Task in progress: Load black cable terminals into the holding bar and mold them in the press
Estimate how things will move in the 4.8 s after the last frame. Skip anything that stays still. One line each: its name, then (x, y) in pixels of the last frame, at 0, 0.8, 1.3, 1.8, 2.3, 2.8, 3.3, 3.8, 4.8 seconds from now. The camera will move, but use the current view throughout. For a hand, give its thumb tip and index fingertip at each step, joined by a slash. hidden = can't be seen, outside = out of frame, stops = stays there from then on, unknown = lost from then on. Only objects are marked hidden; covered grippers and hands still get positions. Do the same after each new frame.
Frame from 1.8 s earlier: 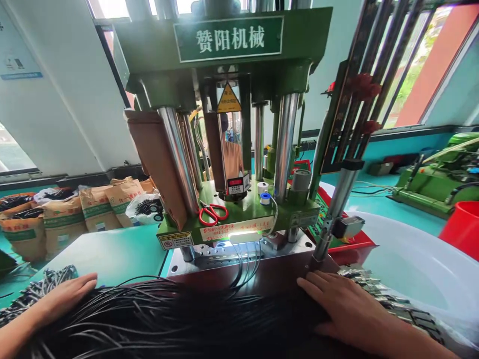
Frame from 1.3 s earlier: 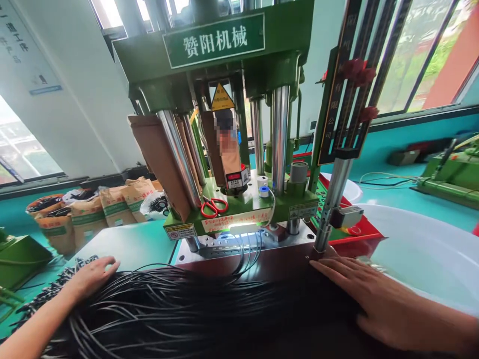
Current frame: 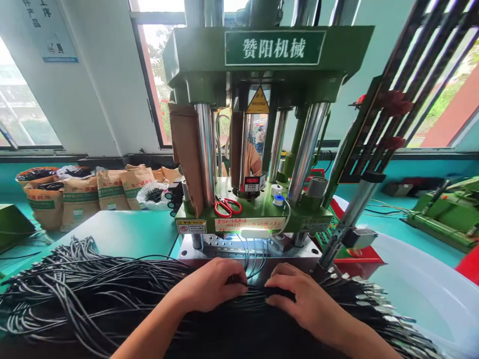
large bundle of black cables: (251, 307) (252, 306) (257, 312) (255, 307) (259, 298) (223, 311) stops
metal holding bar: hidden hidden hidden hidden hidden hidden hidden (260, 251) (319, 279)
small bunch of black cables with metal terminals: hidden hidden hidden hidden hidden hidden (294, 305) (283, 301) (302, 301)
left hand: (246, 291)/(246, 290) (245, 292)/(240, 292) (253, 325)/(241, 305) (248, 309)/(241, 301) (247, 278)/(237, 281) unknown
right hand: (268, 300)/(265, 296) (264, 288)/(265, 293) (279, 318)/(274, 308) (275, 300)/(271, 299) (296, 279)/(287, 272) (350, 291)/(321, 282) (315, 309)/(276, 280) (256, 255)/(258, 253) (334, 287)/(313, 274)

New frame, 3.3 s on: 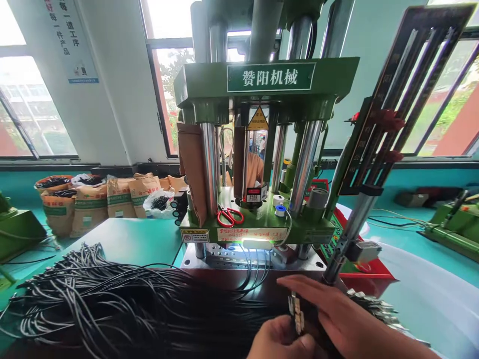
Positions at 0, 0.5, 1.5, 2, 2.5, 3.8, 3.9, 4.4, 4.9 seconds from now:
metal holding bar: hidden (264, 262) (323, 293) (323, 301) (317, 300) (321, 312) (321, 312) (334, 319) (334, 321)
small bunch of black cables with metal terminals: (296, 319) (285, 314) (305, 316) (311, 325) (310, 323) (312, 330) (310, 328) (302, 326) (296, 323)
left hand: (312, 337)/(311, 337) (298, 321)/(293, 315) (333, 326)/(317, 336) (328, 338)/(321, 348) (330, 338)/(327, 355) (330, 341)/(326, 357) (328, 340)/(324, 355) (322, 351)/(308, 339) (317, 332)/(303, 340)
right hand: (319, 325)/(279, 292) (259, 265)/(262, 264) (338, 302)/(318, 287) (336, 311)/(317, 294) (331, 315)/(316, 296) (338, 330)/(320, 309) (335, 331)/(318, 310) (362, 335)/(336, 319) (358, 343)/(334, 325)

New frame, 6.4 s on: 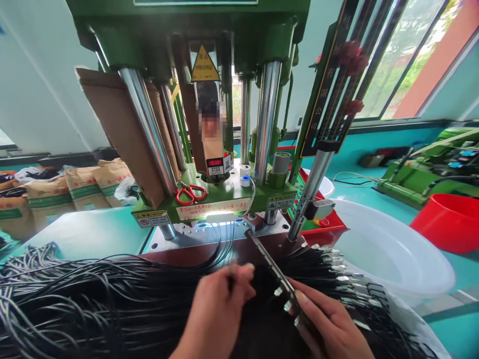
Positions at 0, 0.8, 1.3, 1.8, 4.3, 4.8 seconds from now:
metal holding bar: (281, 282) (281, 282) (279, 280) (277, 281) (285, 292) (283, 292)
small bunch of black cables with metal terminals: (260, 298) (265, 295) (264, 294) (263, 294) (269, 306) (268, 307)
left hand: (250, 265)/(251, 286) (259, 277)/(258, 284) (262, 279)/(260, 298) (262, 276)/(260, 293) unknown
right hand: (297, 290)/(285, 279) (296, 289)/(283, 279) (294, 290)/(282, 280) (292, 291)/(276, 274) (296, 299)/(286, 281) unknown

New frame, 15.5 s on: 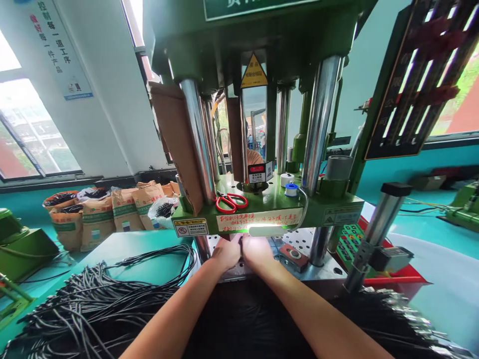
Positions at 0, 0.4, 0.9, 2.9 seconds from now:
small bunch of black cables with metal terminals: hidden (250, 290) (257, 284) (264, 281)
left hand: (241, 245)/(245, 239) (241, 247)/(248, 235) (248, 242)/(253, 239) (251, 248)/(252, 239)

